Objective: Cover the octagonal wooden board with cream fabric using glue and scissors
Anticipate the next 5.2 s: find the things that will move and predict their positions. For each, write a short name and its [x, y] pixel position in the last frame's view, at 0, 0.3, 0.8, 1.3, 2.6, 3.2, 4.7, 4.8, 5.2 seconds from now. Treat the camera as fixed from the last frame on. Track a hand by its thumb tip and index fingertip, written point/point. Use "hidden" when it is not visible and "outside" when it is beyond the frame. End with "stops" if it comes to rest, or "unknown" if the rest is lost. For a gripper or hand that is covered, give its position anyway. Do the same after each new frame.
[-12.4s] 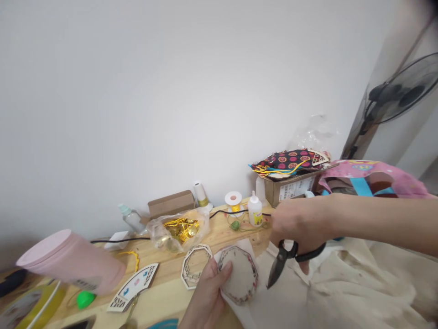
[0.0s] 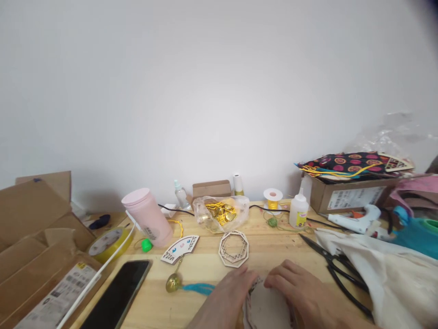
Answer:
octagonal wooden board: [267, 308] [268, 301] [274, 301] [275, 303] [274, 296] [275, 295] [275, 299] [274, 296] [276, 296]
small cream fabric piece: [267, 306] [265, 295] [274, 300] [276, 300] [270, 289] [270, 284] [273, 289] [273, 286] [276, 283]
left hand: outside/[253, 276] [247, 312]/[260, 271] [259, 317]/[263, 272] outside/[261, 271] [251, 306]/[258, 266] [256, 306]/[262, 283] [250, 301]/[261, 269] [250, 298]/[261, 268] [261, 308]/[265, 274]
right hand: outside/[267, 290] [296, 327]/[274, 282] [305, 320]/[280, 269] outside/[272, 283] [296, 306]/[278, 286] [299, 315]/[279, 279] outside/[273, 277] outside/[276, 271] [309, 232]/[307, 227]

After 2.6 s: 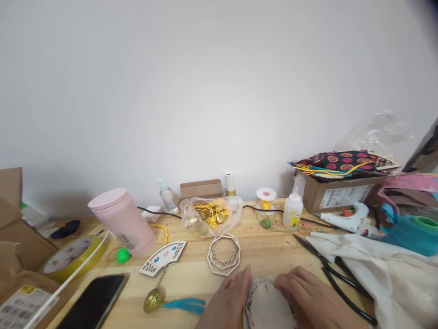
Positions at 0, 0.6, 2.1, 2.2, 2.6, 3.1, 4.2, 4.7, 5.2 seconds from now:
octagonal wooden board: [270, 307] [270, 305] [272, 312] [271, 309] [273, 308] [270, 303] [270, 305] [267, 267] [271, 239]
small cream fabric piece: [270, 307] [270, 302] [273, 310] [273, 307] [277, 305] [276, 303] [293, 325] stops
left hand: [245, 321]/[251, 272] [249, 319]/[256, 292] [243, 314]/[256, 279] [243, 311]/[256, 277] [256, 324]/[262, 285] [248, 308]/[258, 279] [261, 328]/[250, 252] [255, 310]/[241, 251] [262, 263]/[256, 244]
right hand: [294, 317]/[274, 296] [297, 328]/[275, 287] outside/[269, 286] outside/[272, 279] [306, 234]/[303, 228] [292, 213]/[300, 200] outside/[276, 292] [290, 275]/[302, 290] [289, 244]/[293, 271]

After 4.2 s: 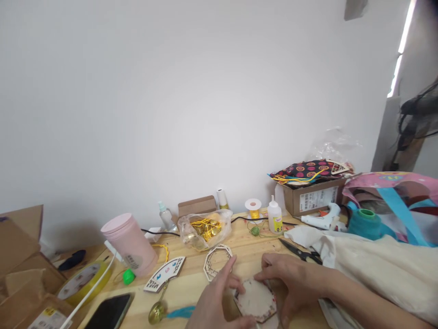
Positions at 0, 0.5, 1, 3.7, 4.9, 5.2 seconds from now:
black scissors: [302, 255] [302, 255] [302, 255] hidden hidden [266, 271]
octagonal wooden board: [255, 300] [251, 268] [251, 242] [234, 272] [231, 268] [235, 267]
left hand: [249, 322]/[237, 256] [244, 307]/[232, 258] [242, 261]/[241, 248] [213, 253]/[234, 247] [233, 284]/[230, 245] [241, 281]/[234, 245]
right hand: outside/[262, 290] [265, 269]/[278, 282] [263, 244]/[271, 267] unknown

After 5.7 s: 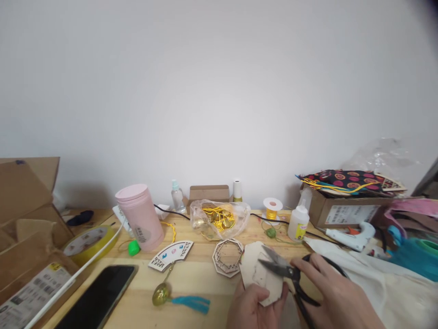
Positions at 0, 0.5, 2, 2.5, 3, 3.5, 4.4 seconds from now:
black scissors: [293, 273] [287, 291] [297, 279] [297, 277] [298, 277] [299, 275] [302, 269]
left hand: [269, 291]/[255, 246] [273, 296]/[261, 248] [273, 297]/[262, 249] [274, 296]/[262, 250] [273, 294]/[261, 248] [274, 294]/[263, 250] [276, 301]/[267, 250]
right hand: [311, 285]/[291, 263] [312, 292]/[289, 267] [313, 292]/[292, 272] [312, 295]/[291, 275] [312, 297]/[291, 277] [313, 297]/[291, 277] [316, 286]/[296, 268]

